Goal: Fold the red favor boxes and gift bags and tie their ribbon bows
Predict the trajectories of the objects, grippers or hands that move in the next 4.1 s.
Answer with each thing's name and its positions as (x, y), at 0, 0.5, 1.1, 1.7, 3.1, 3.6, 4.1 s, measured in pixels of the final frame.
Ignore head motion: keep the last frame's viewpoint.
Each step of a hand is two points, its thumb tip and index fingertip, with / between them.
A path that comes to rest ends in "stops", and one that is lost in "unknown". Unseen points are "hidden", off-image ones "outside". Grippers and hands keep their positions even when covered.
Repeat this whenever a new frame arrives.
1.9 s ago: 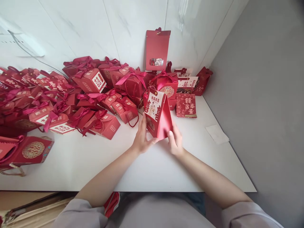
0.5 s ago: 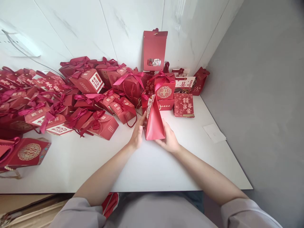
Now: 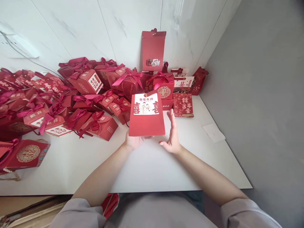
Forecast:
red gift bag with white illustrated flap: (147, 114) (150, 116) (163, 125) (153, 122) (151, 125) (142, 123) (142, 126)
left hand: (138, 122)/(148, 119) (139, 124)/(143, 119) (150, 125)/(165, 135) (142, 123)/(152, 131) (136, 119)/(141, 113) (133, 117)/(136, 111) (142, 122)/(141, 123)
right hand: (158, 144)/(172, 115) (152, 138)/(165, 113) (174, 134)/(175, 113) (162, 128)/(166, 115) (165, 126)/(175, 117) (156, 140)/(154, 146) (153, 135)/(153, 142)

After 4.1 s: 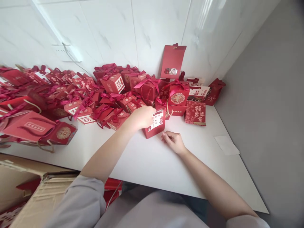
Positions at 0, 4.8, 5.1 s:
left hand: (156, 120)/(155, 120) (17, 210)/(29, 200) (100, 179)/(109, 175)
right hand: (163, 134)/(163, 140) (127, 189)/(123, 193) (128, 183)/(123, 187)

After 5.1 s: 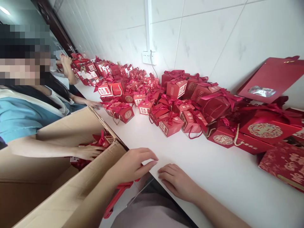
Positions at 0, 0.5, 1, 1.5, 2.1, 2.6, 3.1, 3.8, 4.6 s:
red gift bag with cartoon bride and groom: hidden hidden hidden hidden outside outside (277, 138) (219, 153) (236, 153)
left hand: (156, 161)/(159, 162) (176, 147)/(177, 149) (151, 146)/(153, 146) (117, 144)/(119, 143) (199, 158)/(192, 155) (211, 153)/(200, 148) (212, 153)/(201, 148) (216, 150)/(218, 140) (217, 158)/(220, 141)
right hand: (164, 179)/(159, 179) (166, 176)/(160, 174) (166, 176)/(160, 175) (165, 175)/(160, 175) outside outside unknown

